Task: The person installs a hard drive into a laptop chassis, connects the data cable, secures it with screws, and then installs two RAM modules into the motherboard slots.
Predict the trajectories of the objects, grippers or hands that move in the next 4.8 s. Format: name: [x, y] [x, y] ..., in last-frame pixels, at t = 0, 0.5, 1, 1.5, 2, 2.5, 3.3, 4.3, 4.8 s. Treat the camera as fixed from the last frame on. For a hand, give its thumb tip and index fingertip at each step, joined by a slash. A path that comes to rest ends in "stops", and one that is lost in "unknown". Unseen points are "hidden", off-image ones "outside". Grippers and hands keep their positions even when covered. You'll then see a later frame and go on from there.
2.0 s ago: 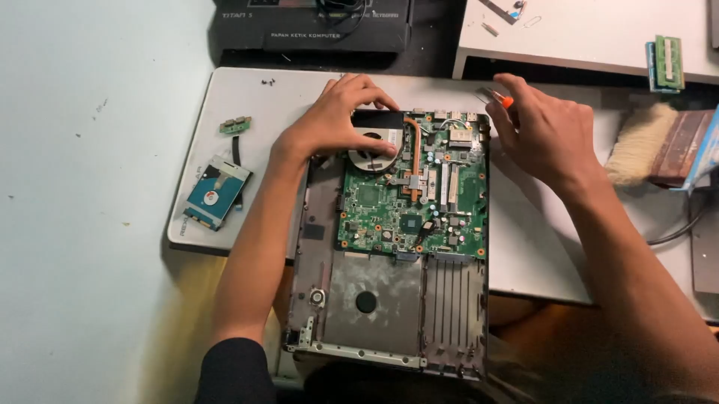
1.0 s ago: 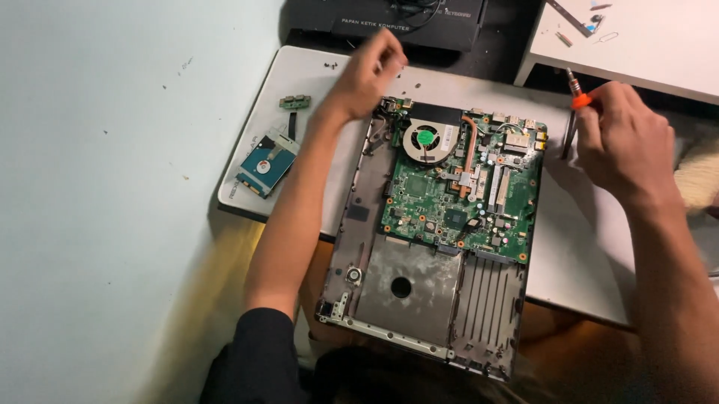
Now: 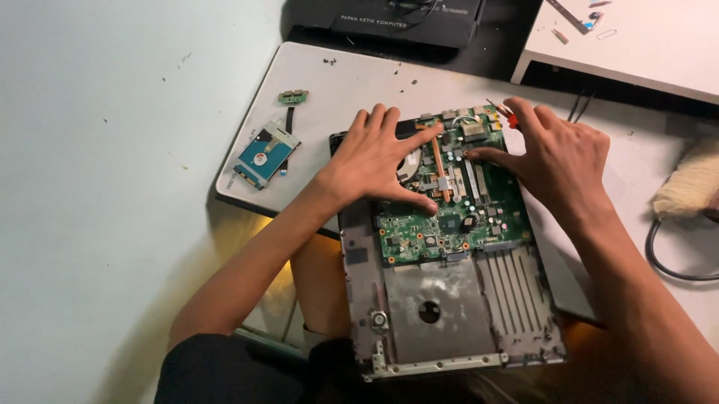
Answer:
open laptop chassis with motherboard: [443, 238] [413, 240] [424, 201] [425, 199] [419, 203] stops
blue-labelled hard drive: [265, 155] [265, 155] [265, 155] [223, 232] [271, 217] [447, 120] [459, 128] [454, 128] [453, 128]
orange and black screwdriver: [513, 120] [493, 76] [485, 90] [480, 98] [503, 72] [497, 97] [489, 103] [486, 102] [481, 101]
left hand: [432, 215]/[442, 123] [377, 221]/[299, 187] [376, 201]/[291, 193] [251, 244]/[187, 213] [297, 241]/[247, 197] [448, 145]/[454, 97] [408, 135]/[412, 121] stops
right hand: [467, 164]/[511, 111] [472, 88]/[491, 77] [463, 107]/[476, 85] [458, 117]/[473, 95] [483, 69]/[507, 87] [471, 149]/[453, 86] [481, 158]/[464, 103] [478, 154]/[459, 105] [477, 154]/[455, 101]

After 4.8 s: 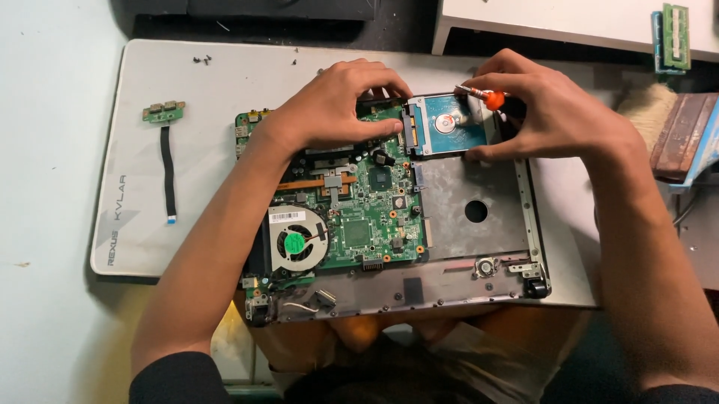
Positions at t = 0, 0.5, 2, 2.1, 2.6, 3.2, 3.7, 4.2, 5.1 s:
small green USB board with ribbon cable: [163, 112] [163, 112] [163, 112] [163, 112] [163, 112] [169, 117] [259, 114] [464, 152] [489, 156]
orange and black screwdriver: [494, 100] [500, 99] [576, 61] [565, 66] [528, 85] [481, 130] [521, 105] [534, 132] [527, 128]
left hand: [401, 128]/[409, 101] [403, 129]/[410, 102] [408, 129]/[407, 98] [405, 135]/[408, 100] [342, 102]/[354, 68] [190, 127]/[124, 105] [277, 142]/[245, 82] [461, 184]/[485, 112] [380, 211]/[382, 184]
right hand: [476, 164]/[464, 91] [482, 162]/[470, 92] [537, 63]/[553, 51] [532, 72]/[544, 44] [510, 102]/[513, 79] [452, 135]/[459, 113] [489, 101]/[494, 90] [490, 188]/[477, 125] [499, 189]/[492, 124]

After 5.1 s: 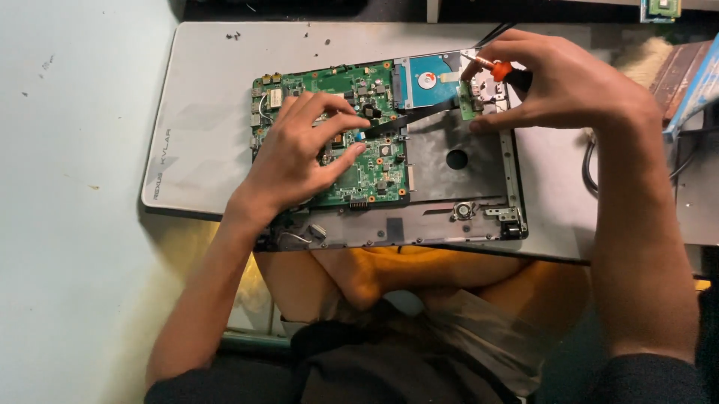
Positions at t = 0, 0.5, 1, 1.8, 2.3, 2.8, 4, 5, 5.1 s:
open laptop chassis with motherboard: [388, 155] [388, 155] [388, 155] [388, 155] [376, 160] stops
small green USB board with ribbon cable: [467, 101] [490, 62] [493, 62] [503, 63] [494, 61] stops
orange and black screwdriver: [501, 71] [527, 39] [529, 40] [538, 32] [522, 53] [516, 53] [519, 50] stops
right hand: [474, 130]/[473, 72] [494, 90]/[494, 40] [500, 89]/[495, 39] [506, 72]/[514, 50] [494, 87]/[499, 61] [488, 95]/[485, 43] [493, 86]/[481, 39] [495, 92]/[490, 40] [496, 92]/[489, 40]

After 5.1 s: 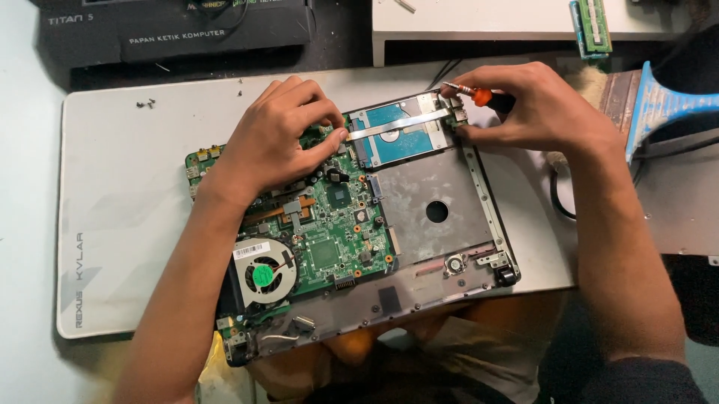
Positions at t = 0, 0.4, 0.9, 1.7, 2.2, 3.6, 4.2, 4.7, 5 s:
small green USB board with ribbon cable: [453, 111] [454, 110] [455, 107] [453, 109] [459, 109] [455, 111] [453, 110] [467, 86] [471, 110]
orange and black screwdriver: [482, 97] [482, 96] [478, 96] [482, 93] [488, 95] [479, 97] [478, 94] [496, 76] [499, 89]
right hand: [462, 138]/[445, 87] [461, 137]/[446, 88] [463, 131]/[446, 82] [463, 132]/[454, 81] [467, 130]/[461, 86] [466, 133]/[459, 93] [463, 131]/[457, 88] [475, 110]/[476, 70] [479, 130]/[475, 95]

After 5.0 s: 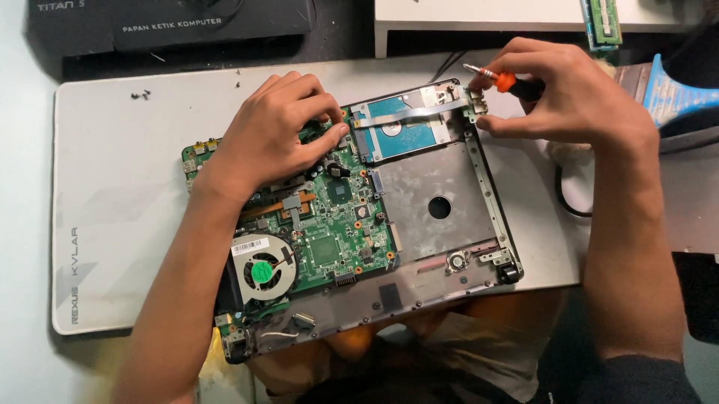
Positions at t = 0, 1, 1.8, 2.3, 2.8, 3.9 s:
small green USB board with ribbon cable: [475, 103] [459, 107] [458, 97] [462, 97] [455, 109] [465, 103]
orange and black screwdriver: [504, 82] [490, 85] [489, 96] [489, 82] [475, 93] [491, 86]
left hand: [344, 129]/[333, 123] [344, 128]/[332, 122] [343, 128]/[332, 123] [343, 131]/[333, 123] [343, 128]/[333, 123] [350, 129]/[348, 113]
right hand: [483, 124]/[479, 88] [468, 120]/[461, 78] [475, 131]/[473, 102] [468, 120]/[462, 71] [464, 132]/[445, 82] [475, 119]/[466, 87]

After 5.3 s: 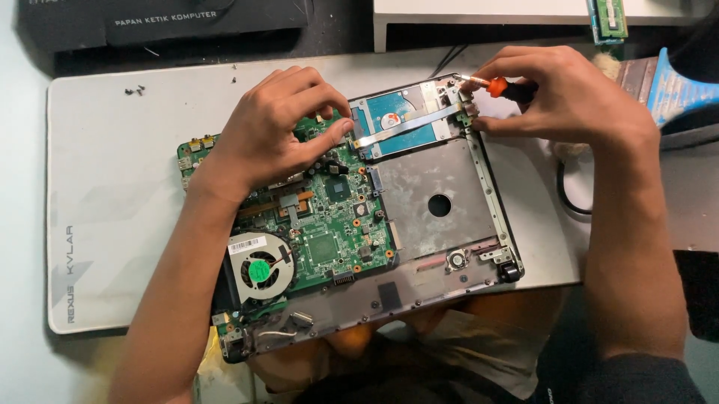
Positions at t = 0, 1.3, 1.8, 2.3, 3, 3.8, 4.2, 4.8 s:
orange and black screwdriver: [497, 86] [486, 101] [504, 68] [508, 63] [484, 47] [286, 90] [255, 74] [393, 62]
tiny black screw: hidden hidden hidden hidden hidden hidden [228, 85] [344, 73]
left hand: [348, 125]/[343, 113] [354, 147]/[354, 133] [341, 138]/[352, 135] [350, 138]/[352, 134] [202, 49]/[206, 64] [223, 63]/[230, 75] [215, 51]/[229, 66] [274, 75]/[282, 73]
right hand: [480, 126]/[474, 86] [474, 124]/[462, 95] [491, 90]/[479, 53] [484, 71]/[485, 50] [485, 58]/[476, 28] [291, 95]/[285, 80] [259, 77]/[254, 61] [407, 62]/[405, 47]

